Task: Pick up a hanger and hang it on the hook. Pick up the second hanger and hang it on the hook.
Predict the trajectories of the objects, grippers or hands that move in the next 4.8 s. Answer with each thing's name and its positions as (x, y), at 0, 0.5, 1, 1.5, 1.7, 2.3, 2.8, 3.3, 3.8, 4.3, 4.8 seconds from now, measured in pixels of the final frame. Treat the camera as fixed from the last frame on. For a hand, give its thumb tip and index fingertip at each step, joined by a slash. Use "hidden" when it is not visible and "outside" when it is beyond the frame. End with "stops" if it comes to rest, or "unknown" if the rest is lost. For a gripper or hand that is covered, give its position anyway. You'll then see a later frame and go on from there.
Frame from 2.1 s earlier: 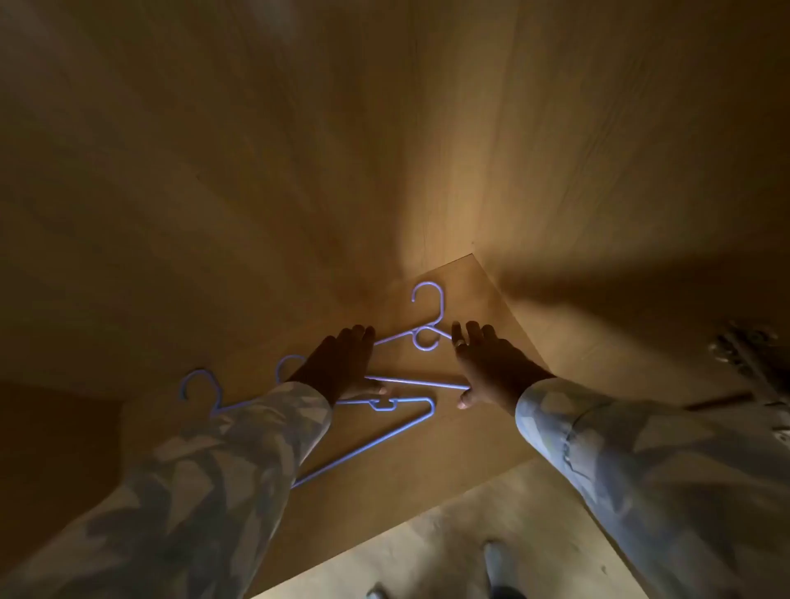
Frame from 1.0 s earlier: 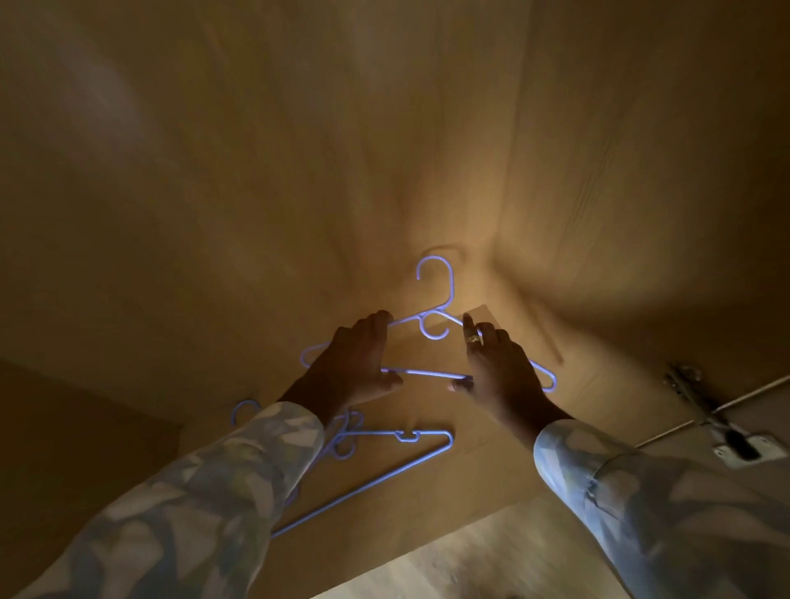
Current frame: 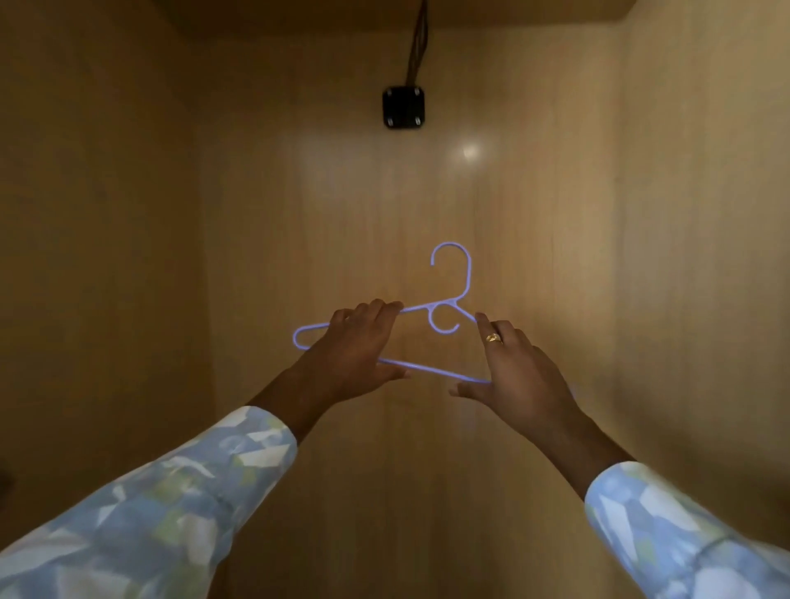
light purple plastic hanger: (441, 331) (424, 186) (411, 169) (388, 187) (398, 190) hidden hidden hidden hidden hidden (410, 211)
blue plastic hanger: outside outside outside outside outside outside outside outside outside outside (438, 461)
left hand: (411, 367)/(400, 298) (391, 215)/(387, 155) (376, 192)/(373, 135) (353, 224)/(339, 163) (371, 229)/(349, 162) (361, 502)/(331, 438) outside outside outside outside (396, 495)/(394, 429)
right hand: (449, 383)/(481, 307) (430, 236)/(464, 174) (415, 215)/(447, 155) (404, 237)/(424, 171) (421, 250)/(441, 176) (378, 502)/(402, 424) outside outside outside outside (454, 508)/(475, 432)

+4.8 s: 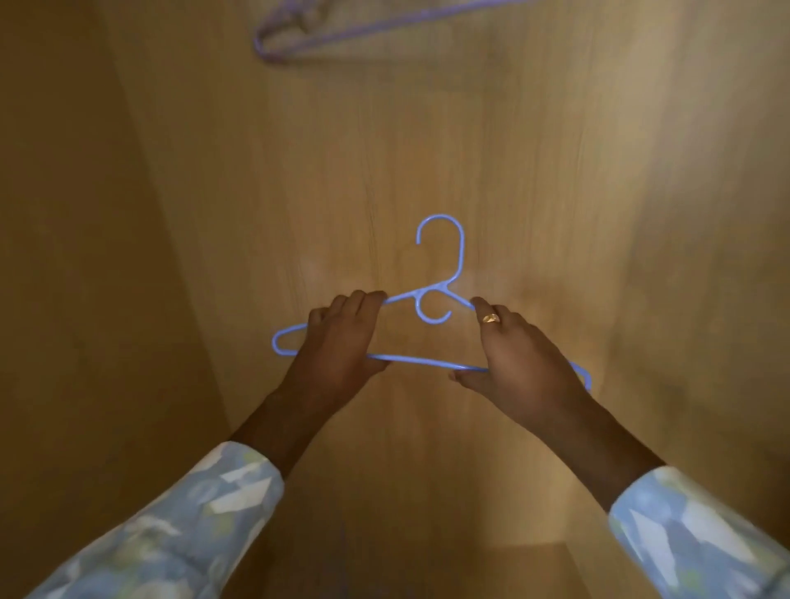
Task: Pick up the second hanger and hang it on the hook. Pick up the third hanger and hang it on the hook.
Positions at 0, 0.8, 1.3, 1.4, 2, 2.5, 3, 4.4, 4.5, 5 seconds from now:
blue plastic hanger: (433, 322) outside outside outside outside stops
blue plastic hanger: outside outside outside outside outside outside outside (397, 488) (407, 453) (425, 258)
left hand: (387, 355)/(383, 289) outside (306, 5)/outside (326, 35)/outside (342, 359)/(301, 284) outside/(268, 536) outside (354, 529)/(352, 469) (357, 500)/(356, 437) (355, 310)/(347, 229)
right hand: (449, 365)/(476, 289) outside (392, 10)/outside (412, 45)/outside (340, 372)/(356, 272) outside/(358, 508) outside/(363, 587) (414, 536)/(428, 457) (426, 506)/(437, 424) (470, 319)/(492, 216)

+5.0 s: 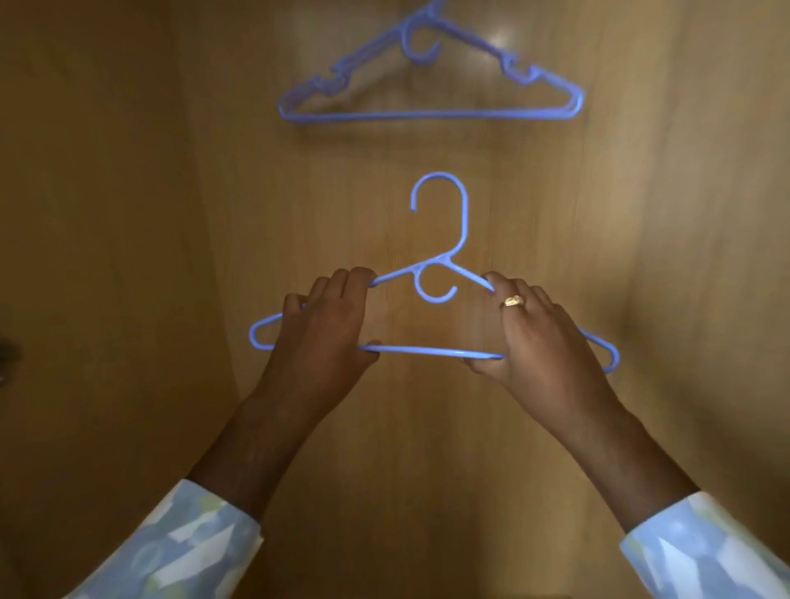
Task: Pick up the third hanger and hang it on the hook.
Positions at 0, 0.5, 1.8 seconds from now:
blue plastic hanger: (434, 303) (448, 128) (397, 32)
left hand: (374, 343)/(371, 276) (373, 182)/(376, 101) (338, 97)/(330, 11)
right hand: (472, 356)/(492, 270) (468, 196)/(506, 98) (426, 108)/(454, 5)

